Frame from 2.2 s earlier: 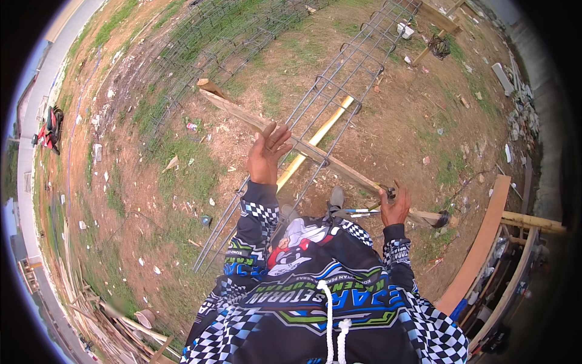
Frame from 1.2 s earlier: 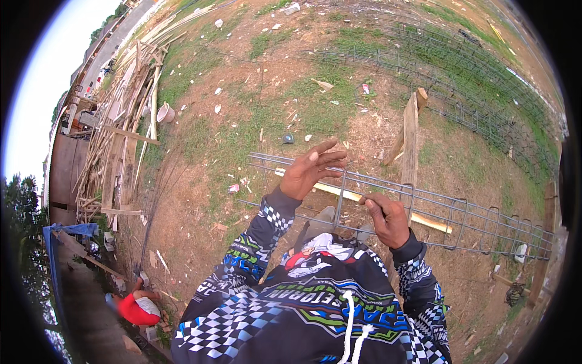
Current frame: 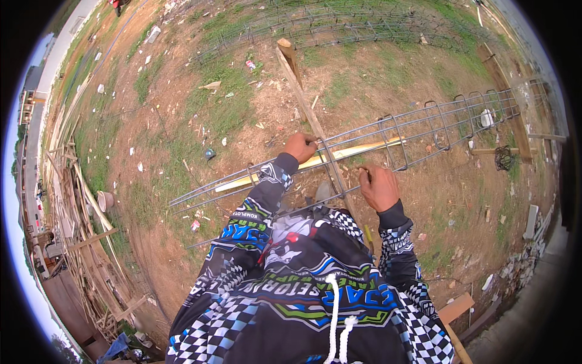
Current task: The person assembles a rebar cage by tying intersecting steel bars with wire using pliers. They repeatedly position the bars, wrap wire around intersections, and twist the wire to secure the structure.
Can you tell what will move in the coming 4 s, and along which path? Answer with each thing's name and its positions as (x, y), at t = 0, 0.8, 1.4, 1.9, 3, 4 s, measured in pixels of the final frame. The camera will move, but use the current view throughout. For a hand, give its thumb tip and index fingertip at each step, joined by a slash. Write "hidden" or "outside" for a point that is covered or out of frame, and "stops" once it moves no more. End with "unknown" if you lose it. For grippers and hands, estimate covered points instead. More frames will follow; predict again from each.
long rebar cage with stirrups: (382, 146) (382, 146) (381, 146) (384, 146) (391, 143) (397, 140)
thin tie wire: (360, 168) (356, 154) hidden hidden (327, 141) (327, 135)
left hand: (318, 145)/(314, 142) (315, 172)/(315, 158) (295, 164)/(292, 158) (297, 150)/(292, 148) (320, 133)/(314, 142) (326, 133)/(317, 141)
right hand: (363, 171)/(364, 168) (357, 156)/(358, 156) (331, 145)/(335, 145) (331, 147)/(336, 144) (340, 148)/(338, 147) (333, 134)/(338, 134)

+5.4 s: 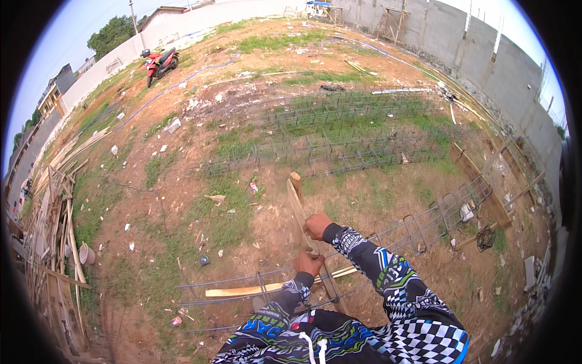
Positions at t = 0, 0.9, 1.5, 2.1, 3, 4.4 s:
pliers with yellow-green handles: hidden hidden hidden (382, 334) (379, 232) (331, 224)
thin tie wire: (307, 242) (324, 258) hidden hidden hidden (319, 249)
right hand: (309, 233)/(309, 231) (325, 265)/(324, 268) (357, 335)/(367, 338) (393, 345)/(394, 342) (378, 227)/(382, 214) (329, 218)/(326, 223)

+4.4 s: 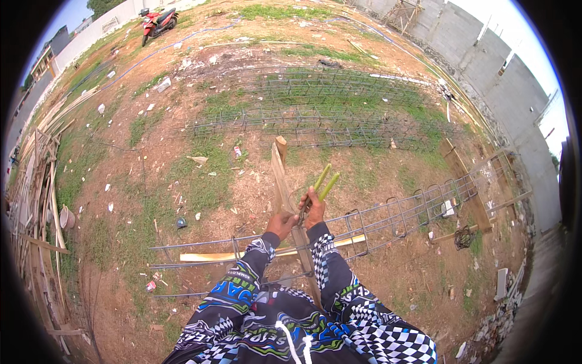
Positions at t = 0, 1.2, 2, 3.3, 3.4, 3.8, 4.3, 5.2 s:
pliers with yellow-green handles: (314, 193) (314, 202) hidden hidden (304, 209) (298, 200) (301, 204) hidden
left hand: (296, 217)/(293, 218) (296, 231)/(296, 224) (336, 174)/(322, 176) (344, 174)/(333, 183) (341, 177)/(329, 186) (316, 168)/(308, 182) (324, 173)/(313, 184) (345, 182)/(330, 184)
right hand: (311, 187)/(308, 192) (316, 192)/(314, 200) (301, 206)/(306, 205) (301, 195)/(307, 188) (295, 201)/(301, 188) (350, 177)/(380, 161) (302, 207)/(301, 178) (286, 194)/(301, 187)

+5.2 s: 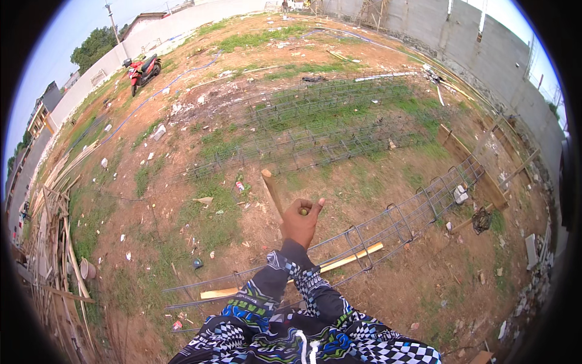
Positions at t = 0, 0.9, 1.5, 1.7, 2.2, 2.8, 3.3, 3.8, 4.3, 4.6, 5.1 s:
pliers with yellow-green handles: hidden (297, 233) (300, 232) (302, 232) (309, 231) (323, 257) (292, 347) outside outside outside outside
thin tie wire: hidden hidden hidden hidden (283, 208) (265, 270) (253, 310) hidden hidden hidden hidden
left hand: (329, 205)/(316, 209) (306, 188)/(305, 201) (318, 201)/(312, 202) (329, 209)/(314, 206) (292, 215)/(293, 209) (277, 279)/(279, 272) (248, 300)/(256, 301) (274, 315)/(277, 311) (340, 337)/(340, 337) (350, 339)/(339, 340) (347, 339)/(334, 338)
right hand: (279, 226)/(293, 216) (284, 224)/(286, 216) (285, 224)/(286, 218) (285, 219)/(293, 214) (303, 221)/(303, 228) (340, 249)/(332, 244) (283, 354)/(290, 356) outside outside outside outside

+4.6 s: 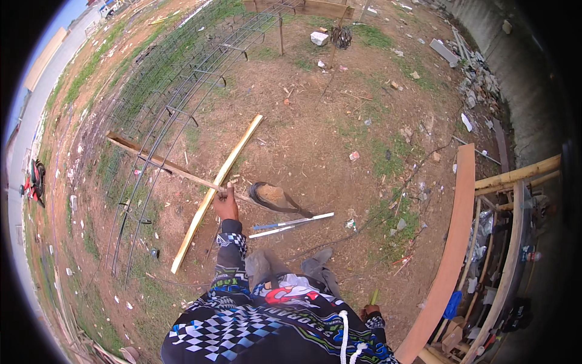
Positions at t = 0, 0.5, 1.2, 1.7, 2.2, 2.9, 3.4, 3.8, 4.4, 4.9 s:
pliers with yellow-green handles: (373, 301) (383, 205) (400, 165) (370, 102) (336, 16) (333, 21) stops
thin tie wire: hidden hidden hidden hidden hidden (291, 12) hidden hidden hidden (276, 3)
left hand: (230, 184)/(229, 195) (232, 188)/(225, 197) (195, 130)/(202, 139) (307, 64)/(308, 69) (278, 38)/(281, 41) (289, 10)/(290, 13) (274, 12)/(275, 14) (262, 12)/(263, 16) (259, 16)/(257, 17) (271, 2)/(270, 5)
right hand: (365, 304)/(363, 305) (384, 211)/(382, 211) (397, 162)/(398, 164) (375, 99)/(372, 100) (345, 13)/(338, 11) (317, 5)/(314, 4) (277, 16)/(279, 19) (277, 18)/(278, 22) (278, 12)/(280, 13) (279, 0)/(277, 1)

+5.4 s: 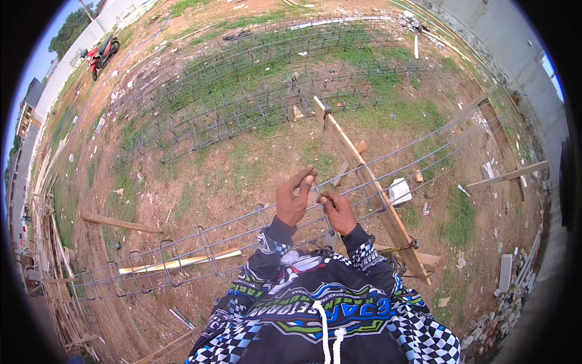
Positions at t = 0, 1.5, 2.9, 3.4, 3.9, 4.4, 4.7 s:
left hand: (311, 181)/(311, 173) (281, 200)/(282, 199) (314, 186)/(313, 189) (313, 184)/(311, 191) (311, 186)/(308, 189) (308, 188)/(305, 192) (303, 192)/(302, 192)
right hand: (323, 202)/(320, 203) (326, 201)/(324, 205) (326, 207)/(333, 206) (324, 230)/(333, 232) (322, 231)/(332, 233) (311, 194)/(310, 190) (312, 174)/(315, 172)

